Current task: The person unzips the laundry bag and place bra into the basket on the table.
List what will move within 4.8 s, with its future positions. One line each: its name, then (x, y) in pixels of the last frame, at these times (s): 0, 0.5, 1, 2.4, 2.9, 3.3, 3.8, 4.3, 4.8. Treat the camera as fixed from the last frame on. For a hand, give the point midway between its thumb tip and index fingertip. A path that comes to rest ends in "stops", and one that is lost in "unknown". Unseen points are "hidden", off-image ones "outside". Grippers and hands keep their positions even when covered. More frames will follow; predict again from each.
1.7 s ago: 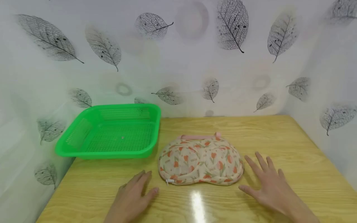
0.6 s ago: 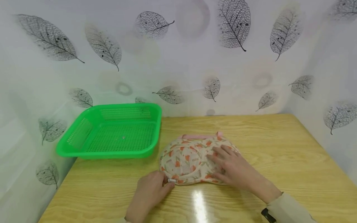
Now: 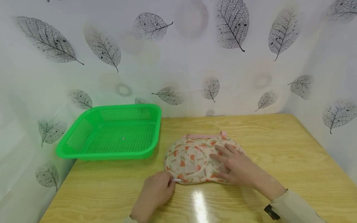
floral zippered laundry bag: (206, 160) (207, 161) (207, 160) (216, 164) stops
left hand: (170, 187) (169, 187) (169, 186) (174, 191) (173, 189) (171, 187) (169, 184) (168, 182) (167, 178)
right hand: (212, 165) (201, 167) (202, 168) (216, 173) stops

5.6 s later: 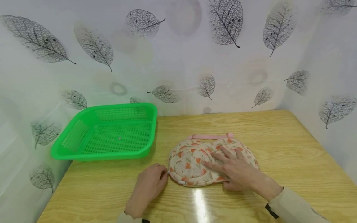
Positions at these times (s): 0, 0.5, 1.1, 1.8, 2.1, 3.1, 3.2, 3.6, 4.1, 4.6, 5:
left hand: (166, 175) (165, 176) (167, 176) (165, 174) (164, 171) (166, 176) (166, 176) (165, 172) (165, 165) (167, 158) (169, 153)

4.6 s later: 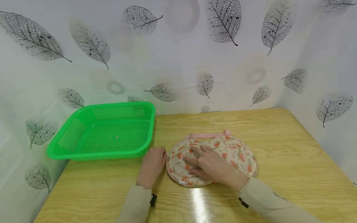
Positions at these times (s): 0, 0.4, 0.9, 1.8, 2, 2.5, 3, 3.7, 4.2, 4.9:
left hand: (165, 157) (167, 152) (170, 149) (176, 142) (177, 141) (177, 140) (179, 158) (186, 165) stops
right hand: (187, 166) (186, 167) (187, 166) (186, 166) (186, 166) (186, 166) (193, 159) (223, 122) unknown

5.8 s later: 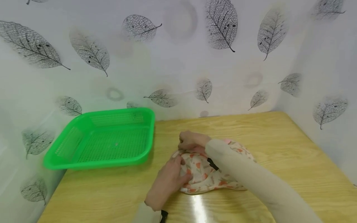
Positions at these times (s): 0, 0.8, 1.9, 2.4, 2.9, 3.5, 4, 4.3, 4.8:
left hand: (187, 171) (188, 166) (185, 166) (186, 162) stops
right hand: (182, 147) (183, 148) (185, 147) (187, 145) (188, 144) (189, 144) (192, 143) stops

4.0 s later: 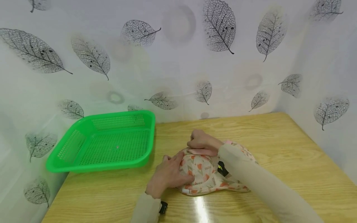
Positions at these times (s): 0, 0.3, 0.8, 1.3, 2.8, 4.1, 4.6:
right hand: (193, 145) (193, 145) (194, 146) (196, 145) (203, 145) (206, 145) (207, 146)

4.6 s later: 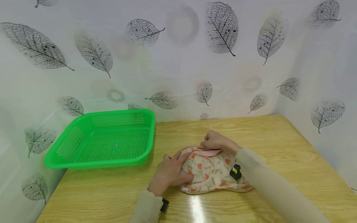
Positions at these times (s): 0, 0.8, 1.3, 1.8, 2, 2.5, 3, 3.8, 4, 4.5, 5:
right hand: (207, 146) (208, 146) (209, 146) (209, 147) (210, 147) (210, 147) (211, 147) (212, 147) stops

